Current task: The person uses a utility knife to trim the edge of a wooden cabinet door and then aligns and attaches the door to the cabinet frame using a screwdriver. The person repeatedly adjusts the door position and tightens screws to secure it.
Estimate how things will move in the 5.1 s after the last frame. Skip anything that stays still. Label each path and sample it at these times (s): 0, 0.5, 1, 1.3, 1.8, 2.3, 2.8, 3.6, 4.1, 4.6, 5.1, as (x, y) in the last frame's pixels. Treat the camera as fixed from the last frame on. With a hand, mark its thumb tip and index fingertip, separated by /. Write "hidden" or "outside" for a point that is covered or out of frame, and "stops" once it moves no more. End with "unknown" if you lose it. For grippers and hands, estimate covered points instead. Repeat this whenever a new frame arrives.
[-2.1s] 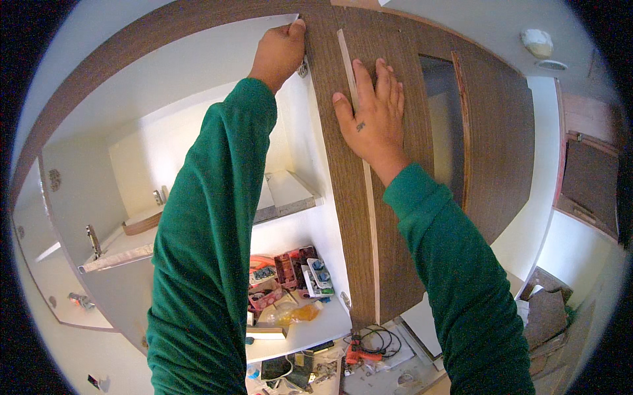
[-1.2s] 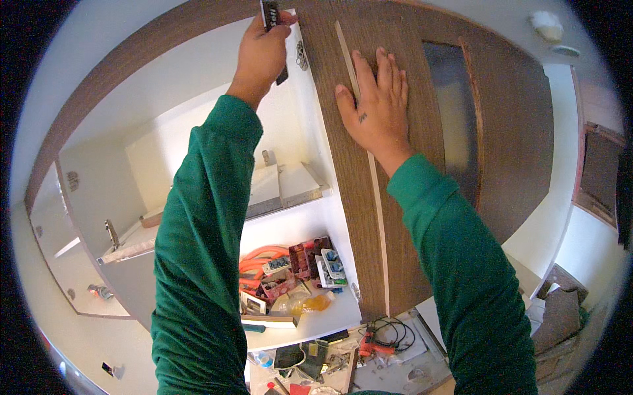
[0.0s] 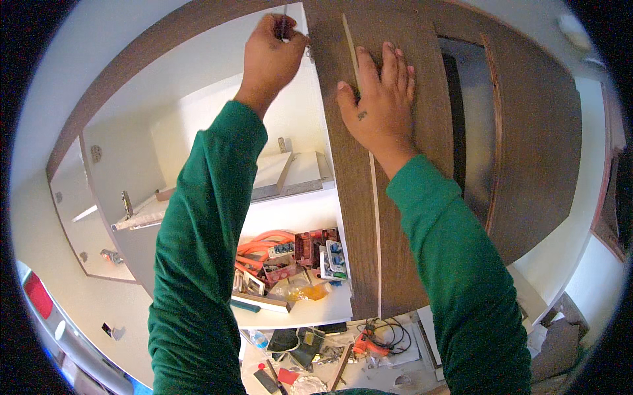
flat metal utility knife blade: (285, 25) (297, 95) (312, 75) (310, 78) (324, 80) (333, 73) (333, 74) (324, 76) (331, 73) stops
left hand: (298, 33)/(290, 29) (304, 103)/(308, 107) (316, 80)/(319, 80) (315, 83)/(313, 86) (328, 91)/(320, 92) (340, 87)/(329, 87) (342, 92)/(329, 90) (331, 89)/(321, 92) (337, 87)/(329, 90) stops
right hand: (345, 84)/(364, 48) (351, 82)/(367, 50) (350, 36)/(352, 31) (342, 3)/outside (338, 4)/(353, 3) outside outside outside outside outside outside

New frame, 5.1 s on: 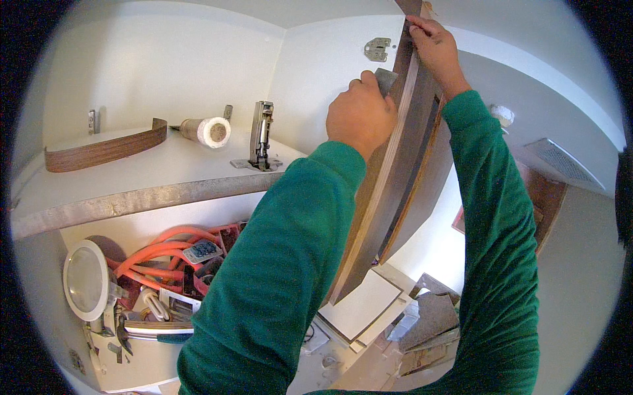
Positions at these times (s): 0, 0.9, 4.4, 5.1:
flat metal utility knife blade: (385, 82) (383, 79) hidden (142, 44)
left hand: (387, 96)/(367, 90) (384, 93)/(364, 87) (325, 3)/outside (162, 39)/(157, 46)
right hand: (414, 30)/(409, 17) (414, 21)/(410, 17) (298, 384)/(302, 379) (163, 331)/(163, 326)

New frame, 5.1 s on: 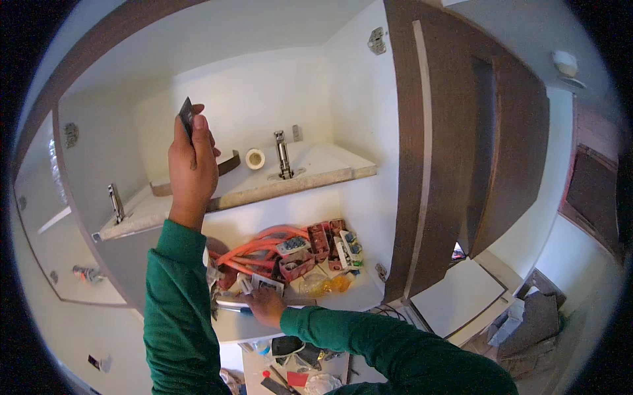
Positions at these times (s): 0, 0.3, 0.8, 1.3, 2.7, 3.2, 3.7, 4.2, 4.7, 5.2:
flat metal utility knife blade: (187, 120) (207, 106) (213, 112) (220, 117) (250, 122) stops
claw hammer with teal handle: (237, 309) (237, 309) (242, 305) (228, 304) (426, 9) (432, 1) outside (411, 75) (389, 234) (282, 320)
left hand: (194, 117)/(200, 114) (216, 114)/(214, 106) (224, 105)/(220, 110) (231, 120)/(224, 116) (253, 130)/(243, 122) (253, 130)/(244, 121) (255, 129)/(246, 121) (259, 124)/(251, 114) (254, 121)/(244, 118) (262, 127)/(253, 117)
right hand: (252, 303)/(255, 300) (257, 301)/(257, 296) (253, 312)/(255, 309) (237, 308)/(241, 305) (421, 15)/(427, 19) outside/(417, 5) outside outside (406, 254)/(414, 240) (285, 325)/(286, 320)

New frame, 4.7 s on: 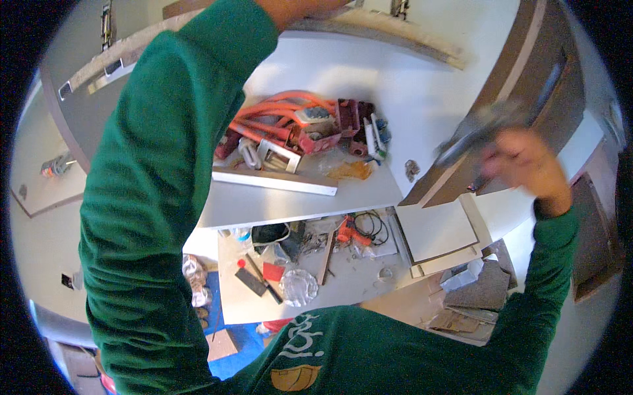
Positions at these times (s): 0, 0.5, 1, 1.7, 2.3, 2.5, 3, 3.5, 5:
flat metal utility knife blade: outside outside outside outside outside outside outside (524, 2) (527, 4)
claw hammer with teal handle: (480, 136) (296, 206) (257, 199) (288, 196) (288, 196) (288, 196) hidden hidden hidden
left hand: outside outside outside outside (532, 9)/outside outside outside (531, 16)/(517, 2) (532, 16)/(518, 7)
right hand: (488, 163)/(487, 154) (296, 213)/(297, 207) (247, 210)/(246, 204) (332, 201)/(326, 185) (519, 18)/(528, 7) (517, 19)/(527, 8) (527, 25)/(530, 17) outside/(520, 0) outside

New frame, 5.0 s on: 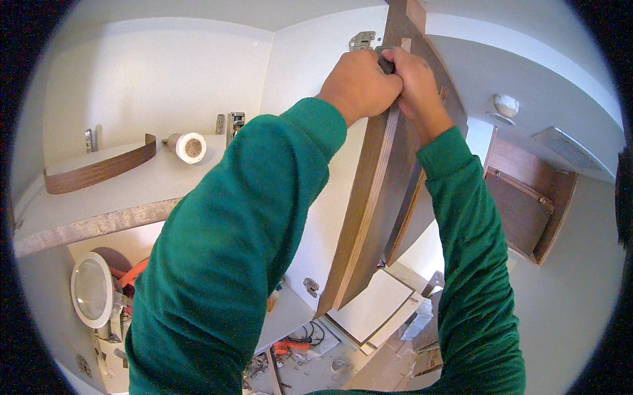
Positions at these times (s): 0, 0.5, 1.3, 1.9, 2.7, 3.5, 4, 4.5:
flat metal utility knife blade: (386, 64) (388, 65) (388, 57) (390, 62) (387, 55) stops
left hand: (393, 78)/(376, 73) (395, 80)/(378, 74) (396, 73)/(380, 71) (396, 76)/(381, 74) (396, 70)/(381, 70) stops
right hand: (390, 48)/(377, 55) (388, 55)/(381, 59) (388, 53)/(383, 51) (395, 50)/(382, 57) (395, 46)/(382, 47) (394, 48)/(389, 49) (389, 55)/(387, 45) (386, 57)/(383, 43)

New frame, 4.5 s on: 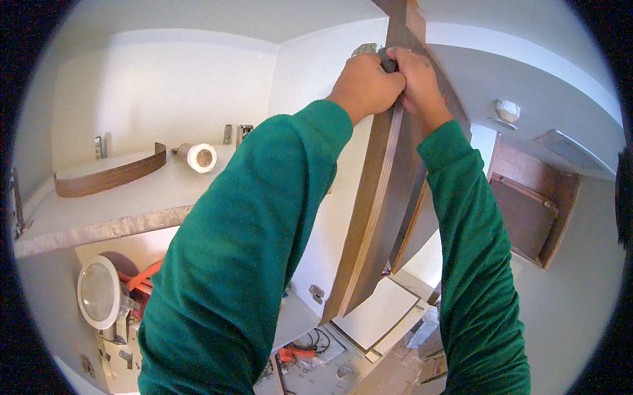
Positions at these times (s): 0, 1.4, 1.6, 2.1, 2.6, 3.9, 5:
left hand: (397, 76)/(381, 76) (390, 82)/(378, 71) (391, 86)/(378, 70) (391, 87)/(378, 69) (388, 81)/(373, 64) stops
right hand: (386, 67)/(383, 54) (386, 55)/(386, 58) (390, 66)/(387, 61) (389, 55)/(382, 64) (382, 51)/(376, 61) (390, 52)/(389, 61) (383, 58)/(382, 58)

